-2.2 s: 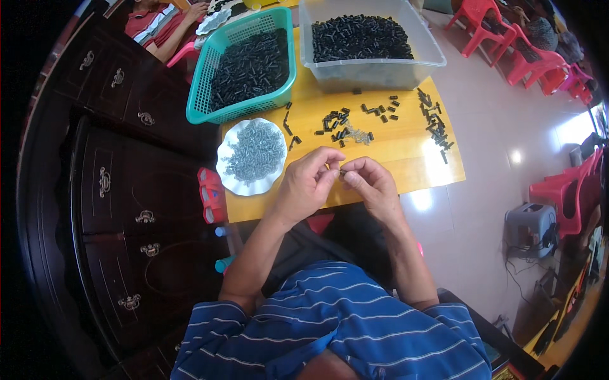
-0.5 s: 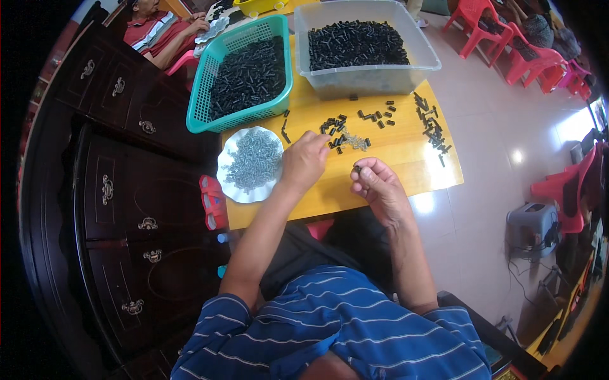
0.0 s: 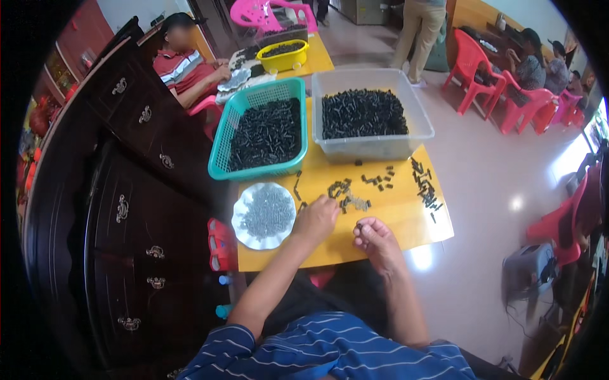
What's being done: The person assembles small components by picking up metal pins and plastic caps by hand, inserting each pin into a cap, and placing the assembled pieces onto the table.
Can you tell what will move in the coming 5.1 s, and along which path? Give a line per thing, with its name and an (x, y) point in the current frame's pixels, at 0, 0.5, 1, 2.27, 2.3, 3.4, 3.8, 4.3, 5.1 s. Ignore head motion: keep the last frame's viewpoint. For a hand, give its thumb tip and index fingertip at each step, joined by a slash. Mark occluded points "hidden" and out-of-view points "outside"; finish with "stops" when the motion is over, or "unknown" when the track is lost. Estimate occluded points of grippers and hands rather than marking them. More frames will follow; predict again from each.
black plastic cap: (359, 226) (355, 227) (345, 233) (341, 239) (341, 239) (341, 236) hidden hidden hidden
left hand: (336, 207)/(333, 206) (327, 220)/(328, 214) (329, 227)/(331, 220) (335, 239)/(344, 230) (336, 239)/(344, 228) (342, 238)/(343, 226) (345, 246)/(348, 228) (279, 176)/(280, 159) (321, 202)/(322, 194)
right hand: (364, 225)/(360, 221) (360, 225)/(356, 222) (351, 232)/(347, 227) (348, 237)/(342, 236) (348, 237)/(342, 235) (352, 229)/(341, 233) (349, 234)/(342, 238) (336, 242)/(336, 248) (336, 245)/(335, 247)

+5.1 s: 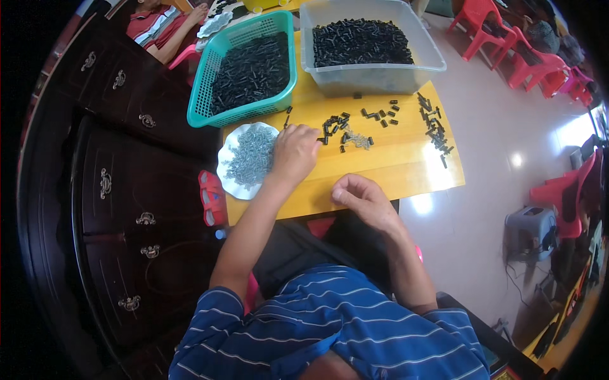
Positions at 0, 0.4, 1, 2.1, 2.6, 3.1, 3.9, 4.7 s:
black plastic cap: hidden (333, 159) (364, 166) (372, 158) (361, 165) (346, 184) (372, 165) (348, 176)
left hand: (316, 141)/(317, 132) (330, 162)/(329, 157) (343, 152)/(345, 145) (346, 145)/(344, 143) (351, 164)/(349, 161) (344, 188)/(343, 176) (337, 150)/(333, 141) (330, 168)/(335, 163)
right hand: (335, 190)/(334, 193) (342, 179)/(341, 178) (369, 164)/(368, 163) (379, 157)/(377, 156) (368, 161)/(367, 158) (353, 179)/(350, 179) (381, 162)/(376, 159) (356, 173)/(353, 172)

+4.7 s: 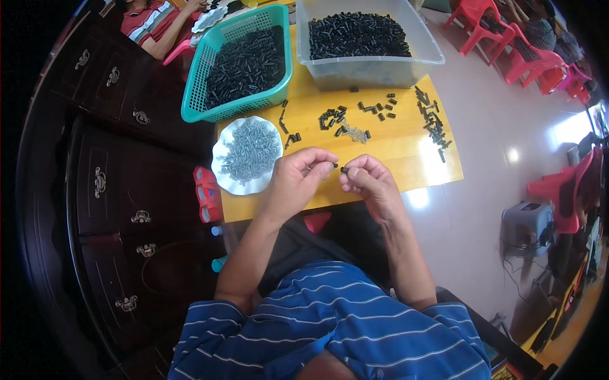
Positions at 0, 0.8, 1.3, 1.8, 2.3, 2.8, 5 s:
small black pin: (335, 165) (341, 171) (343, 169) (347, 159) (349, 165) hidden hidden
left hand: (327, 163)/(332, 158) (332, 165)/(336, 150) (337, 162)/(345, 146) (345, 172)/(347, 143) (345, 174)/(347, 153) (348, 174)/(351, 159) (336, 154)/(335, 148)

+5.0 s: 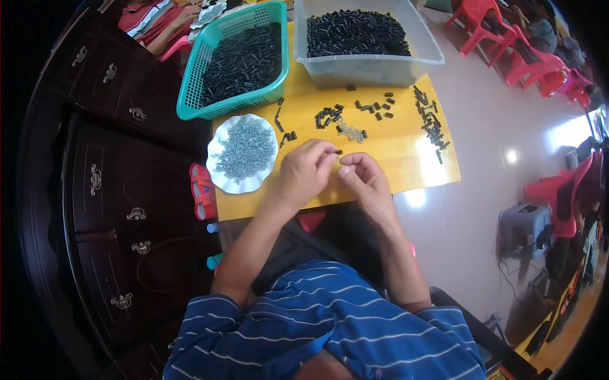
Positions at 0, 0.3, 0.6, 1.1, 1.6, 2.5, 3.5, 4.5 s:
black plastic cap: (339, 152) (355, 162) (387, 151) (385, 151) (366, 157) hidden hidden hidden
left hand: (331, 153)/(330, 147) (344, 162)/(345, 155) (347, 145)/(349, 134) (349, 146)/(349, 140) (346, 149)/(344, 145) (328, 176)/(327, 172) (330, 173)/(327, 170) (341, 180)/(339, 179)
right hand: (343, 165)/(341, 164) (360, 157)/(358, 156) (393, 148)/(390, 147) (392, 148)/(387, 146) (370, 151)/(366, 153) (338, 172)/(340, 179) (351, 163)/(351, 167) (388, 128)/(390, 125)

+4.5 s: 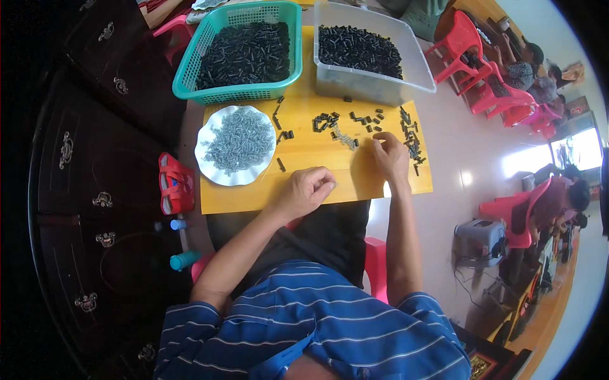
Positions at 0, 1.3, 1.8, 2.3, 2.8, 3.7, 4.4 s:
black plastic cap: hidden hidden hidden hidden (354, 164) (383, 165) (375, 159)
left hand: (332, 182)/(329, 181) (330, 181)/(325, 183) (329, 182)/(327, 183) (329, 181)/(327, 181) (340, 165)/(338, 163) (339, 173)/(336, 172) (316, 135)/(316, 125)
right hand: (375, 140)/(376, 138) (366, 163)/(366, 167) (380, 128)/(383, 130) (378, 147)/(375, 147) (358, 163)/(357, 157) (383, 167)/(378, 162) (382, 159)/(375, 155)

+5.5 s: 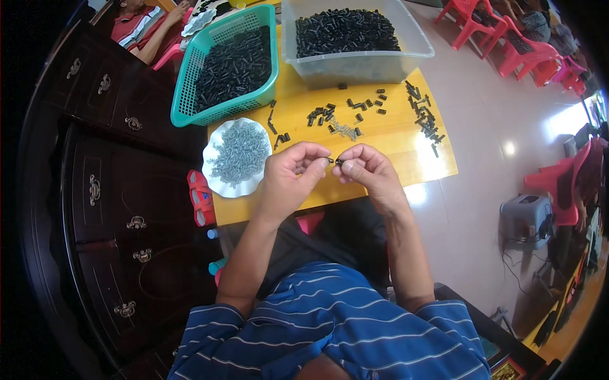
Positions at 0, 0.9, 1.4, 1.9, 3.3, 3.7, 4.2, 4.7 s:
left hand: (323, 159)/(325, 152) (330, 158)/(334, 151) (335, 165)/(344, 138) (340, 165)/(342, 147) (344, 165)/(345, 146) (340, 164)/(347, 147) (330, 155)/(339, 139) (339, 162)/(346, 145)
right hand: (345, 162)/(343, 157) (340, 162)/(339, 158) (343, 160)/(339, 156) (350, 154)/(337, 158) (351, 153)/(337, 159) (349, 157)/(337, 161) (330, 156)/(322, 160) (352, 157)/(337, 159)

